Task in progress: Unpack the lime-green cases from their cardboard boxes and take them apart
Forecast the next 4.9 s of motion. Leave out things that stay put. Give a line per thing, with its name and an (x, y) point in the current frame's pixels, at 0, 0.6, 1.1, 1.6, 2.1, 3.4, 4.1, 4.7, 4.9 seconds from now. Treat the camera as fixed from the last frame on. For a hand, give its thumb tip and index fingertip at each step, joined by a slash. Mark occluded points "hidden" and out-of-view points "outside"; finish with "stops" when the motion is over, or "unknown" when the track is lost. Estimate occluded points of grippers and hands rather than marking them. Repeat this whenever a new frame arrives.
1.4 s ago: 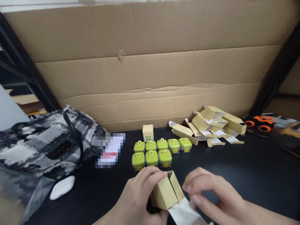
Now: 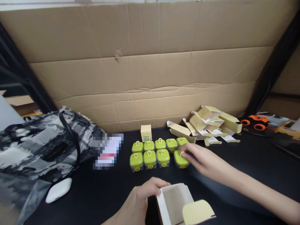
small tan cardboard box: (175, 205) (175, 203) (157, 177) (160, 179) (158, 179) (168, 120) (166, 132) stops
small tan cardboard box: (146, 133) (146, 133) (146, 133) (146, 133) (146, 133) (146, 133) (146, 133) (163, 170) (166, 179)
left hand: outside/(161, 194) outside/(161, 190) (151, 177)/(151, 164) (158, 177)/(164, 170) (154, 169)/(156, 169) (176, 204)/(178, 201) (174, 207)/(179, 208) (161, 199)/(155, 166) (165, 202)/(165, 169)
right hand: (184, 152)/(182, 155) (180, 158)/(174, 151) (180, 204)/(173, 210) (194, 195)/(184, 197) (192, 216)/(179, 204) (168, 114)/(166, 110) (143, 129)/(142, 125) (172, 180)/(169, 159) (175, 195)/(177, 181)

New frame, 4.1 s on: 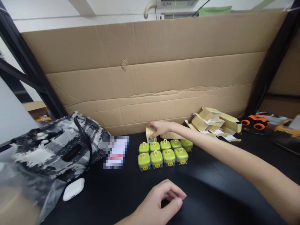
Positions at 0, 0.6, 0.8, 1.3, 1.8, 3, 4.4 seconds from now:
small tan cardboard box: (151, 134) (173, 166) (175, 174) (171, 179) (177, 186) (176, 185) (184, 164)
lime-green case with clear base: hidden hidden hidden hidden (176, 183) (181, 178) hidden
left hand: (182, 200)/(187, 201) (171, 192)/(165, 161) (174, 195)/(173, 165) (173, 195)/(170, 170) (171, 191)/(174, 193) (168, 186)/(174, 183) (191, 164)/(181, 163)
right hand: (149, 130)/(147, 127) (180, 173)/(176, 155) (183, 188)/(184, 175) (200, 202)/(197, 197) (182, 185)/(176, 180) (196, 178)/(192, 179) (187, 163)/(177, 169)

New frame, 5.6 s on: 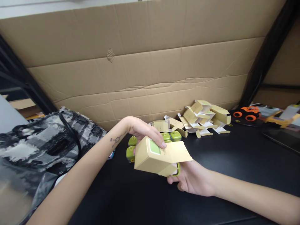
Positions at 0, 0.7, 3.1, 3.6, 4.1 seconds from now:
small tan cardboard box: (157, 157) (129, 194) hidden hidden (153, 184)
lime-green case with clear base: (176, 169) (174, 166) (170, 167) (170, 172) (186, 143)
left hand: (167, 151)/(163, 154) (125, 190)/(145, 179) unknown
right hand: (167, 151)/(162, 167) (171, 176)/(167, 155) (163, 176)/(165, 160) (167, 187)/(162, 167) (188, 149)/(183, 140)

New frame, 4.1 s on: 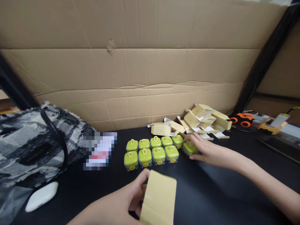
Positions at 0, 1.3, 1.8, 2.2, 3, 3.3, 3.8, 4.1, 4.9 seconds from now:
small tan cardboard box: (158, 199) (154, 184) (156, 182) (146, 179) (145, 123) (144, 129) stops
lime-green case with clear base: (190, 148) (184, 151) stops
left hand: outside/(164, 186) (154, 179)/(147, 172) (151, 180)/(156, 172) (152, 172)/(152, 170) (162, 205)/(166, 179) (167, 210)/(171, 187) (151, 189)/(161, 183) (138, 160)/(135, 142) (144, 149)/(141, 134)
right hand: (193, 155)/(186, 145) (193, 224)/(172, 215) (180, 210)/(166, 214) outside/(173, 192) (141, 115)/(140, 111) (141, 120)/(141, 116) (170, 123)/(169, 118) (163, 126)/(162, 122) (166, 134)/(163, 127)

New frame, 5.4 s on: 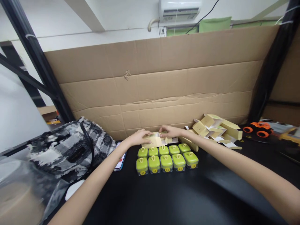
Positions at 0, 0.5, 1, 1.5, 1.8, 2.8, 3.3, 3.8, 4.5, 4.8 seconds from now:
small tan cardboard box: (169, 139) hidden hidden hidden hidden (157, 136) stops
small tan cardboard box: (155, 139) (158, 141) (162, 140) stops
lime-green case top with loop: (142, 164) (142, 164) (142, 164) (142, 164) (142, 164) (159, 199) (178, 186) (178, 184) (169, 199) (169, 199)
clear case base with yellow sticker: (142, 173) (142, 173) (142, 173) (142, 173) (142, 173) (159, 214) (179, 200) (140, 177) (141, 169) (141, 169)
left hand: (151, 140)/(153, 136) (157, 145)/(158, 143) (162, 142)/(163, 140) (164, 135)/(164, 132) (157, 133)/(158, 127) (159, 221)/(156, 193) (185, 211)/(174, 189) (140, 184)/(140, 175) (135, 156)/(133, 147) (144, 151)/(146, 146)
right hand: (160, 137)/(158, 134) (162, 142)/(160, 140) (165, 142)/(163, 140) (172, 134)/(171, 132) (179, 155)/(178, 159) (181, 199)/(170, 181) (179, 185)/(181, 189) (180, 182)/(182, 187) (161, 161)/(161, 160) (141, 145)/(141, 140)

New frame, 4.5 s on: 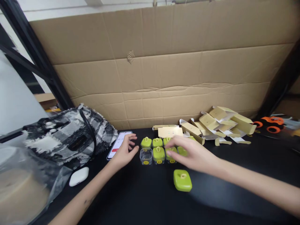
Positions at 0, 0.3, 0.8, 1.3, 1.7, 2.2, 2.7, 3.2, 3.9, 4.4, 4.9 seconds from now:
lime-green case top with loop: (146, 142) (146, 142) (146, 130) (200, 172) (207, 186) stops
lime-green case top with loop: (159, 153) (159, 153) (159, 153) (159, 153) (159, 153) (159, 153) (169, 168) (173, 170) stops
lime-green case top with loop: (157, 142) (157, 142) (157, 142) (157, 142) (157, 142) (157, 142) (157, 142) (158, 143) (158, 140) (157, 170) (158, 178)
left hand: (138, 145)/(136, 137) (147, 141)/(149, 137) (148, 145)/(151, 141) (152, 169)/(155, 138) (161, 167)/(157, 134) (161, 166)/(155, 133) (159, 165)/(156, 135) (161, 165)/(157, 134) (162, 164)/(155, 131) (156, 160)/(157, 132) (163, 161)/(159, 133)
right hand: (167, 152)/(166, 151) (144, 135)/(144, 130) (147, 125)/(148, 124) (202, 165)/(204, 169) (161, 148)/(160, 145) (161, 149)/(161, 150) (171, 159)/(170, 160) (153, 139)/(154, 135) (155, 134)/(156, 131) (155, 166)/(156, 168) (167, 127)/(166, 125)

